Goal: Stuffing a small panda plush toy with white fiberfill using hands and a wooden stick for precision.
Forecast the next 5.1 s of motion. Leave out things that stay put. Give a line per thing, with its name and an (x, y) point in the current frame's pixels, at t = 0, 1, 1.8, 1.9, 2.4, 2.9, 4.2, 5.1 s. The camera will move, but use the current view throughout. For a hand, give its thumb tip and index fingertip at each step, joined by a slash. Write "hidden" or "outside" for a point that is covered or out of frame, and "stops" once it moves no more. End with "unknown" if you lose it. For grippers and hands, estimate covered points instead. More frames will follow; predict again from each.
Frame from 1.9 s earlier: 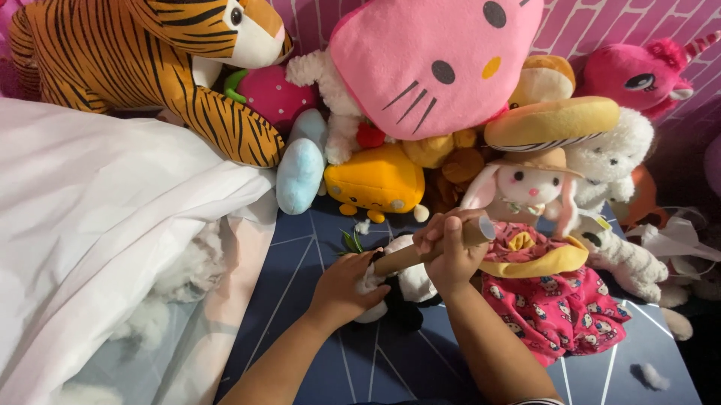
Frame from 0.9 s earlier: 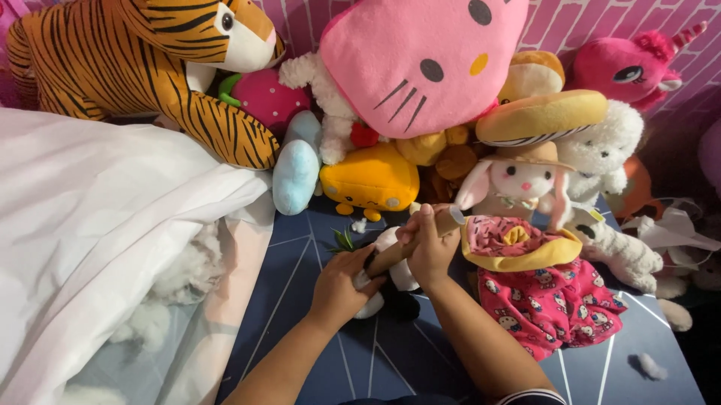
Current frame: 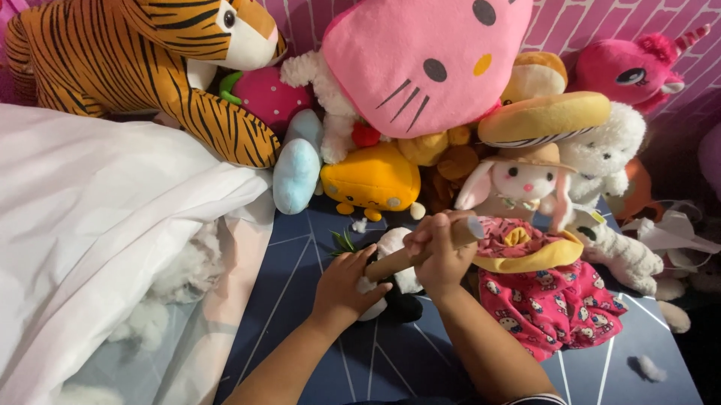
wooden stick: (421, 250) (420, 245) (421, 246) (424, 241) (417, 246) (401, 256) (411, 271) (448, 306)
left hand: (388, 287)/(375, 245) (387, 279)/(368, 249) (397, 295)/(370, 246) (396, 292)/(369, 246) (386, 279)/(369, 244) (381, 279)/(368, 247) (382, 290)/(380, 258) (369, 286)/(378, 273)
right hand: (446, 213)/(443, 226) (442, 207)/(442, 215) (447, 209)/(445, 218) (452, 202)/(448, 213) (444, 208)/(445, 216) (409, 225)/(412, 236) (398, 287)/(394, 250) (399, 312)/(385, 289)

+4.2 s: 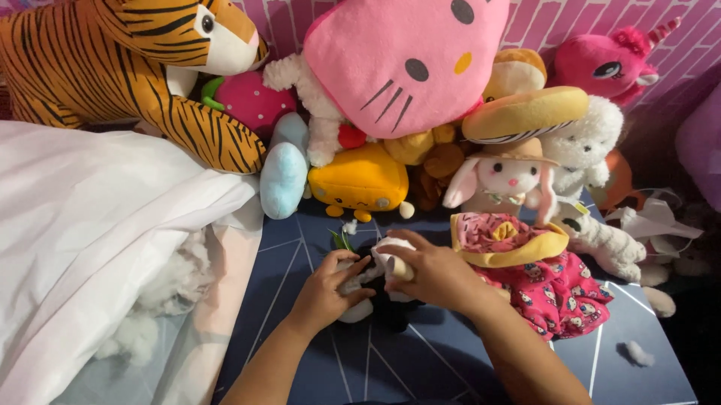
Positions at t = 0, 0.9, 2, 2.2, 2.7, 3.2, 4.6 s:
small panda plush toy: (375, 279) (377, 281) (374, 280) (368, 283) (373, 289) (375, 295) (372, 298)
wooden stick: (400, 270) (438, 303) (433, 315) (431, 308) (431, 289) (432, 271) (432, 271)
left hand: (372, 291)/(369, 259) (359, 287)/(367, 274) (354, 279)/(355, 260) (358, 277)/(354, 246) (367, 290)/(349, 237) (373, 290)/(347, 233) (361, 279)/(361, 243)
right hand: (387, 287)/(382, 250) (390, 312)/(375, 289) (376, 314)/(360, 274) (379, 319)/(356, 269) (397, 253)/(407, 217) (375, 292)/(372, 239) (373, 265)/(357, 252)

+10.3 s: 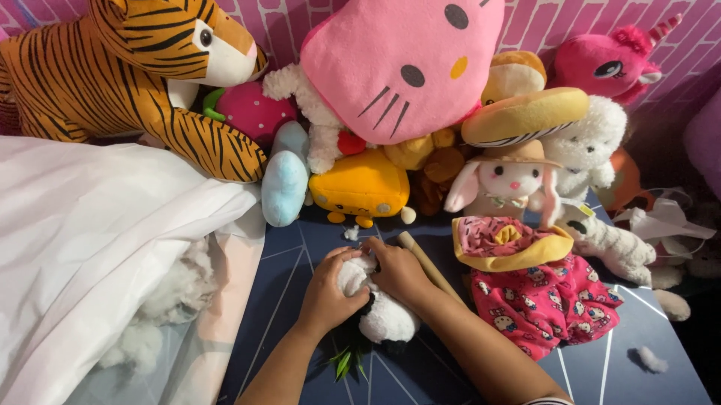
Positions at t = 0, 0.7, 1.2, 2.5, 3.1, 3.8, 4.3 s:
small panda plush toy: (374, 299) (374, 298) (373, 300) (373, 300) (366, 299) (359, 267) (358, 274)
left hand: (365, 291)/(361, 256) (364, 290)/(359, 255) (356, 281)/(352, 259) (356, 296)/(347, 252) (351, 309)/(337, 267) (345, 257)/(317, 251) (353, 290)/(354, 273)
right hand: (377, 274)/(364, 247) (380, 272)/(365, 250) (369, 277)/(353, 248) (368, 280)/(357, 250) (366, 271)/(362, 272) (355, 291)/(366, 261) (363, 279)/(364, 277)

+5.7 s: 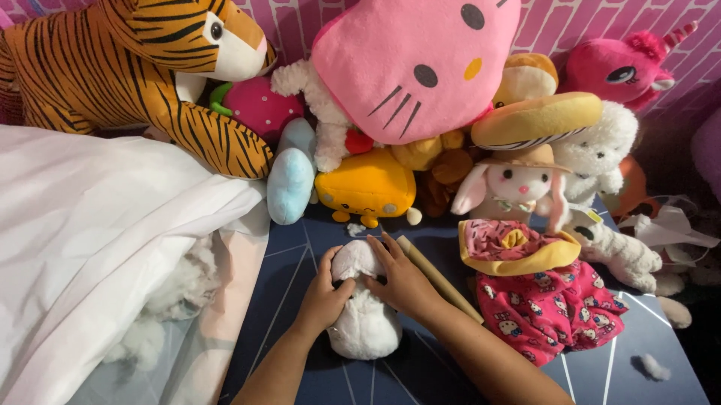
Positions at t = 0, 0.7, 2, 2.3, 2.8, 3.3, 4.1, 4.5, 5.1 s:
small panda plush toy: (363, 299) (377, 307) (371, 319) (374, 311) (377, 304) (390, 308) stops
left hand: (355, 284)/(343, 246) (368, 275)/(365, 263) (366, 280)/(357, 271) (365, 270)/(357, 262) (365, 276)/(362, 266) (349, 281)/(361, 262) (361, 275)/(365, 262) stops
right hand: (368, 281)/(367, 236) (388, 268)/(360, 249) (368, 289)/(350, 261) (366, 282)/(359, 241) (384, 272)/(369, 250) (382, 288)/(360, 249) (375, 281)/(353, 258) (381, 286)/(359, 254) (377, 289)/(357, 254)

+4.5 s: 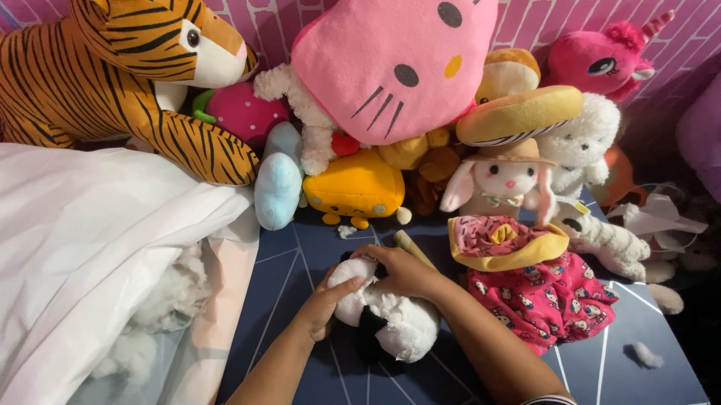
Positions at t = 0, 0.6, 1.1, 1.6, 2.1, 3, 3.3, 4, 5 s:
small panda plush toy: (381, 308) (382, 310) (375, 310) (360, 313) (361, 307) (355, 297) (371, 304) (370, 302) (355, 281)
left hand: (361, 279)/(360, 262) (357, 278)/(356, 261) (352, 271)/(350, 255) (348, 270)/(343, 260) (353, 254)/(335, 258) (346, 266)/(343, 257) (362, 291)/(354, 270) (356, 288)/(344, 249) (339, 277)/(326, 262)
right hand: (374, 287)/(352, 256) (371, 290)/(350, 256) (377, 279)/(360, 261) (349, 277)/(338, 252) (368, 272)/(357, 255) (358, 267)/(350, 239) (384, 269)/(373, 255) (375, 272)/(368, 249) (379, 293)/(356, 263)

